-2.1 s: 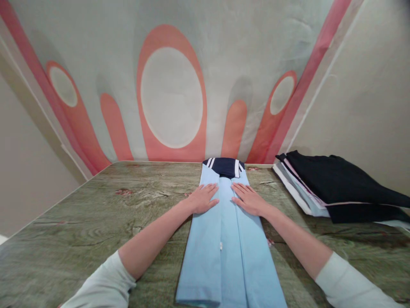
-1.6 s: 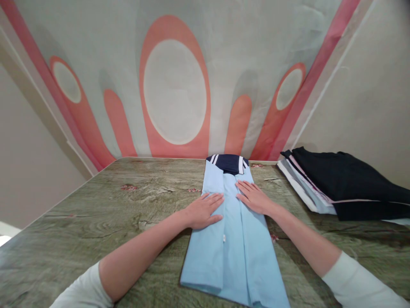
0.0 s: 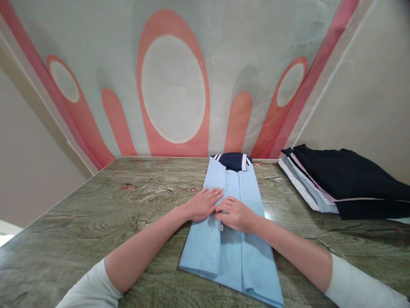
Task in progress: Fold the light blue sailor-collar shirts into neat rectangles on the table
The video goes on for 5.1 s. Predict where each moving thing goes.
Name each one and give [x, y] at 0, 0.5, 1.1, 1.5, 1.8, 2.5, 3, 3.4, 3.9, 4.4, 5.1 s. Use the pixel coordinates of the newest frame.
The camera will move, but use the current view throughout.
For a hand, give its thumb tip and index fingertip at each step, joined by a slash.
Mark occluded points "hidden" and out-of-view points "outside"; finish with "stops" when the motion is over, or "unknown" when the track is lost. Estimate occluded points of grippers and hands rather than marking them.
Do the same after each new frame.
light blue shirt with navy striped sleeves: [232, 224] [232, 219] [232, 219] [232, 223] [232, 217] [231, 212] [230, 212] [231, 218] [232, 220] [230, 186] [231, 186]
left hand: [219, 207]/[225, 196] [220, 207]/[226, 196] [222, 214]/[225, 197] [224, 240]/[227, 213] [219, 264]/[225, 227] [201, 223]/[214, 223] [205, 229]/[220, 215] [199, 241]/[219, 230] [203, 241]/[222, 231] [217, 171]/[221, 181] [212, 176]/[221, 166]
right hand: [219, 217]/[217, 220] [216, 256]/[215, 256] [243, 202]/[241, 185] [250, 221]/[243, 201] [260, 243]/[247, 218] [270, 236]/[254, 230] [266, 227]/[248, 220] [269, 235]/[252, 232] [269, 233]/[251, 232] [251, 183]/[244, 192] [253, 181]/[245, 173]

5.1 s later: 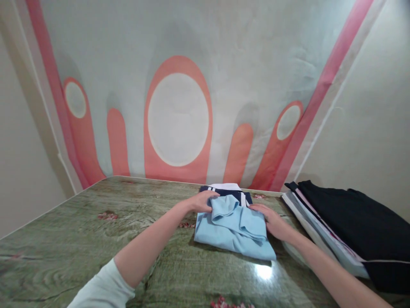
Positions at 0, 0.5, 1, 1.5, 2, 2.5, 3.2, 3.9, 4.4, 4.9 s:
light blue shirt with navy striped sleeves: [233, 224] [231, 219] [232, 221] [230, 222] [229, 221] [232, 219] [229, 220] [229, 221] [231, 212] [232, 266]
left hand: [212, 210]/[222, 198] [211, 184]/[214, 188] [211, 185]/[216, 190] [207, 190]/[204, 184] [206, 193]/[208, 187] [239, 239]/[241, 219] [215, 208]/[212, 198] [213, 188]/[205, 179] [221, 179]/[216, 167] [223, 204]/[238, 202]
right hand: [259, 220]/[248, 209] [248, 194]/[246, 195] [247, 193]/[246, 191] [247, 196]/[248, 189] [248, 195]/[249, 190] [243, 197]/[241, 187] [246, 199]/[245, 197] [241, 192]/[248, 186] [247, 184]/[248, 180] [307, 229]/[293, 209]

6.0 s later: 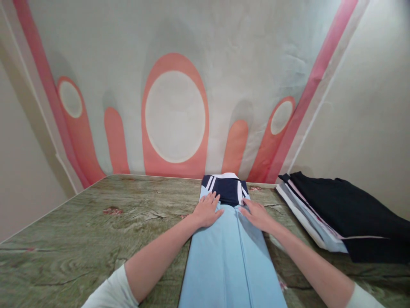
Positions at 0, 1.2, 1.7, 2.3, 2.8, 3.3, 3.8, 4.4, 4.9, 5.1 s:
light blue shirt with navy striped sleeves: [229, 246] [225, 239] [225, 238] [225, 237] [234, 234] [235, 237] [235, 236] [224, 234] [226, 242] [226, 243]
left hand: [224, 209]/[220, 195] [220, 201]/[217, 184] [202, 187]/[204, 185] [200, 187]/[201, 182] [201, 186]/[202, 181] unknown
right hand: [240, 207]/[241, 199] [217, 190]/[207, 183] [224, 201]/[218, 194] [222, 199]/[220, 201] [267, 187]/[262, 184] [276, 191]/[274, 186] [275, 180]/[268, 177] [215, 185]/[214, 187] [236, 235]/[232, 222] [243, 244]/[242, 234]

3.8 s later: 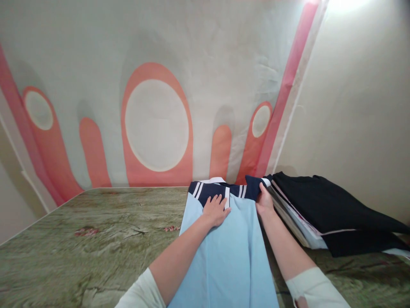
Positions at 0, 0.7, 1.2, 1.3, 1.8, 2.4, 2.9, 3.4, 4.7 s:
light blue shirt with navy striped sleeves: [222, 246] [210, 246] [211, 255] [212, 256] [211, 255] [211, 257] [210, 256] [211, 257] [211, 260]
left hand: [231, 208]/[228, 199] [193, 184]/[205, 187] [215, 194]/[201, 183] [212, 202]/[202, 183] unknown
right hand: [259, 184]/[252, 181] [201, 193]/[200, 195] [221, 246]/[217, 232] [229, 256]/[227, 244] [235, 250]/[225, 241] [228, 255]/[218, 249] [227, 255]/[218, 250] [228, 256]/[219, 253] [225, 250]/[219, 246]

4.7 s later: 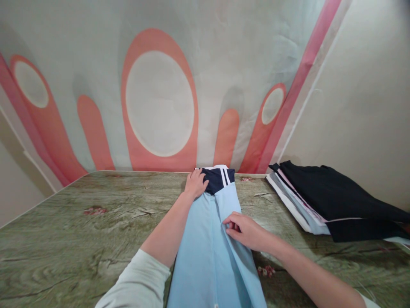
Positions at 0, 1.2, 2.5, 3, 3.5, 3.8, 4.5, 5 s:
light blue shirt with navy striped sleeves: [215, 240] [217, 230] stops
right hand: [230, 231]/[224, 227] [230, 169]/[231, 173] [232, 171]/[231, 168] [232, 174]/[231, 171] [221, 175]/[221, 174] [227, 168]/[228, 171] [230, 169]/[230, 166] [231, 170]/[231, 170]

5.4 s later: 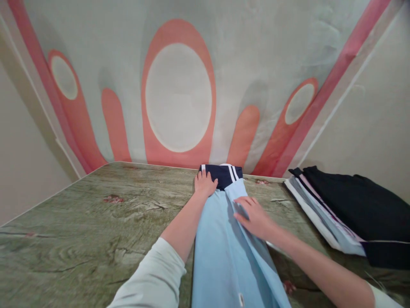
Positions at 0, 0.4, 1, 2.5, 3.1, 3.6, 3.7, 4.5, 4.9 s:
light blue shirt with navy striped sleeves: [229, 240] [231, 251] [236, 269] [239, 268] [232, 252] [232, 252] [232, 252] [236, 260] [235, 261]
left hand: [216, 178]/[209, 172] [211, 184]/[213, 180] [216, 197]/[221, 187] [220, 195]/[223, 186] [226, 203]/[229, 194] [229, 202]/[228, 193] [226, 200]/[227, 192] [227, 222]/[224, 208] [226, 225]/[224, 210]
right hand: [238, 214]/[234, 202] [262, 272]/[251, 242] [291, 286]/[270, 261] outside [246, 193]/[248, 198] [250, 192]/[252, 194] [249, 191]/[250, 189] [248, 217]/[247, 207] [259, 229]/[260, 232]

